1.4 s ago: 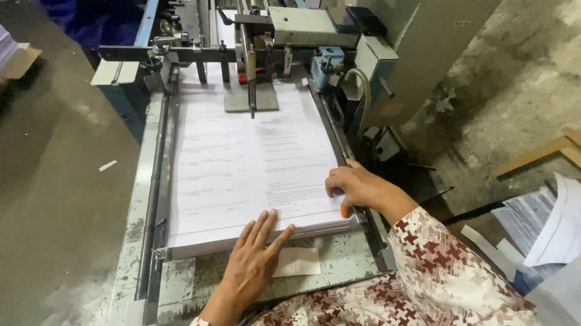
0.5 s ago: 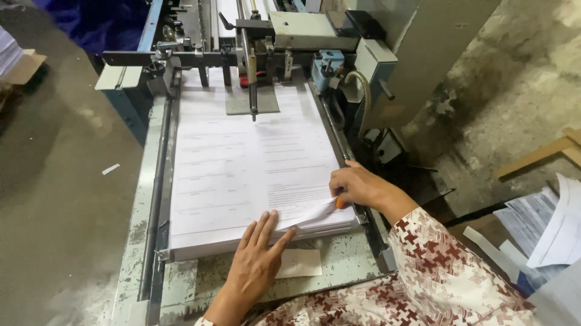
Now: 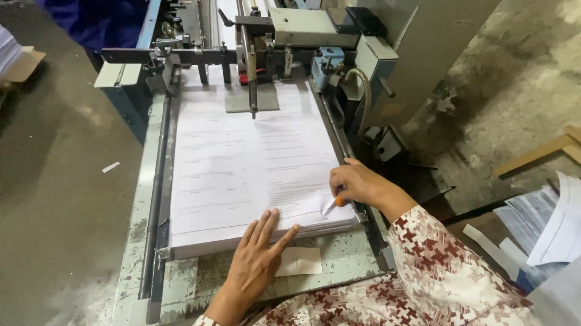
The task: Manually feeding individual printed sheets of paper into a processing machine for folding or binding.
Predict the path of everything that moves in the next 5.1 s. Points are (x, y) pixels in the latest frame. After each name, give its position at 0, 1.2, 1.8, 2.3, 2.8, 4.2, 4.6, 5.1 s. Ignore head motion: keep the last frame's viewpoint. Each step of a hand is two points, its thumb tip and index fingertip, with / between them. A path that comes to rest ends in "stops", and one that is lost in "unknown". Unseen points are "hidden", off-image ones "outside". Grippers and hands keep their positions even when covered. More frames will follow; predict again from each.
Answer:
left hand: (272, 250)/(296, 224) (280, 253)/(293, 222) (287, 248)/(294, 221) stops
right hand: (337, 206)/(341, 200) (342, 215)/(330, 200) (338, 206)/(335, 200) (338, 206)/(341, 199) (339, 204)/(340, 197) (338, 203)/(340, 196) (345, 214)/(335, 195) (343, 213)/(335, 197)

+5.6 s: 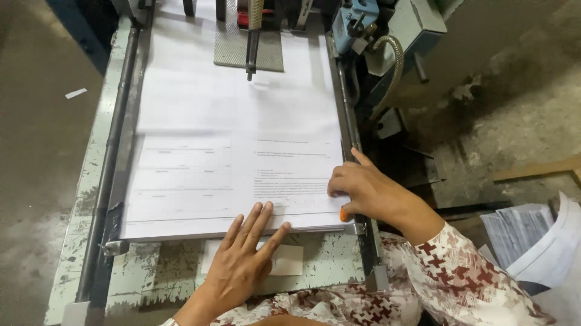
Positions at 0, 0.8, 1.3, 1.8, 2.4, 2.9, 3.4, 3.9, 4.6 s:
right hand: (342, 221)/(335, 200) (335, 199)/(341, 198) (337, 208)/(337, 199) (339, 218)/(332, 202) (339, 218)/(336, 201) (339, 210)/(339, 200) (338, 208)/(336, 199) (337, 205)/(340, 200) (343, 222)/(334, 198)

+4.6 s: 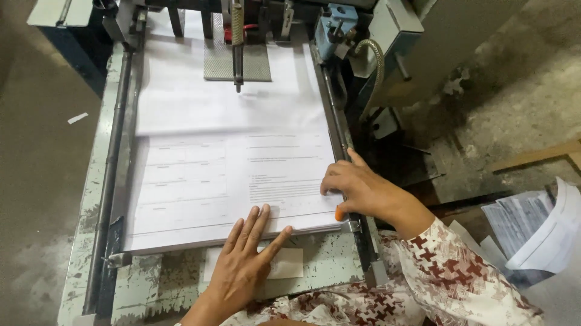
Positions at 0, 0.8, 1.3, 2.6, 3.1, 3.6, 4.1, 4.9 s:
printed paper sheet: hidden hidden hidden (240, 109) (240, 109) (238, 104) (233, 132) (237, 119)
left hand: (267, 256)/(290, 227) (262, 256)/(292, 229) (266, 256)/(292, 228) (267, 258)/(290, 227) (265, 258)/(288, 226) (255, 258)/(290, 227) (259, 249)/(286, 232) (265, 252)/(288, 233)
right hand: (337, 220)/(327, 198) (328, 205)/(333, 200) (329, 203)/(334, 199) (336, 220)/(334, 202) (332, 218)/(328, 199) (299, 152)/(292, 164) (269, 215)/(270, 224) (240, 191)/(208, 190)

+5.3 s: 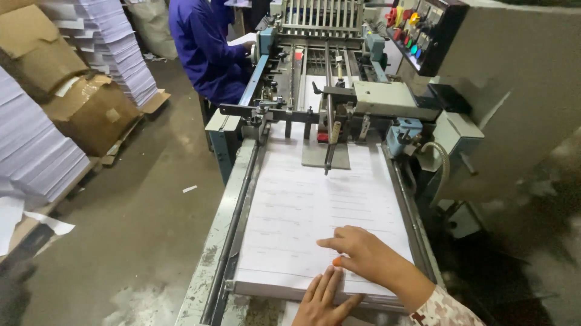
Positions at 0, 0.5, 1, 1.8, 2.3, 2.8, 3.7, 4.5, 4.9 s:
printed paper sheet: hidden hidden hidden hidden hidden hidden (329, 191) (321, 198) (322, 205)
left hand: outside/(363, 292) (329, 316)/(361, 292) (332, 312)/(364, 287) (333, 311)/(363, 287) (326, 313)/(360, 286) (324, 314)/(361, 286) (325, 314)/(362, 287) (345, 316)/(360, 294) (343, 315)/(361, 297)
right hand: (336, 262)/(318, 244) (407, 289)/(401, 271) (411, 293)/(402, 272) (404, 283)/(405, 271) (409, 293)/(403, 270) (409, 292)/(399, 272) (398, 275)/(402, 271) (355, 264)/(343, 264) (369, 261)/(336, 264)

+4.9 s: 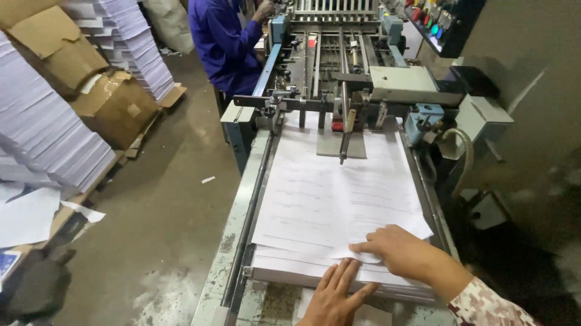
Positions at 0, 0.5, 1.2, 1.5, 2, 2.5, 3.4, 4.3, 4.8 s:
left hand: (357, 300)/(377, 283) (376, 318)/(375, 282) (375, 299)/(371, 279) (372, 278)/(374, 275) (339, 303)/(372, 273) (345, 297)/(378, 274) (335, 300)/(377, 272) (339, 298)/(376, 274) (336, 302)/(378, 275)
right hand: (386, 248)/(352, 251) (388, 259)/(357, 250) (414, 262)/(396, 245) (417, 269)/(403, 252) (427, 285)/(419, 261) (421, 265)/(424, 261) (424, 272)/(419, 262) (417, 263)/(424, 262) (418, 263)/(424, 262)

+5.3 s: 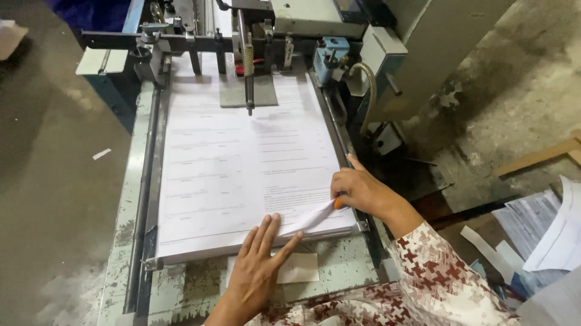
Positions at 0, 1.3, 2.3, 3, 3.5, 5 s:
right hand: (332, 206)/(338, 205) (334, 211)/(336, 205) (334, 205)/(336, 202) (334, 205)/(335, 204) (339, 220)/(335, 208) (334, 211)/(336, 206)

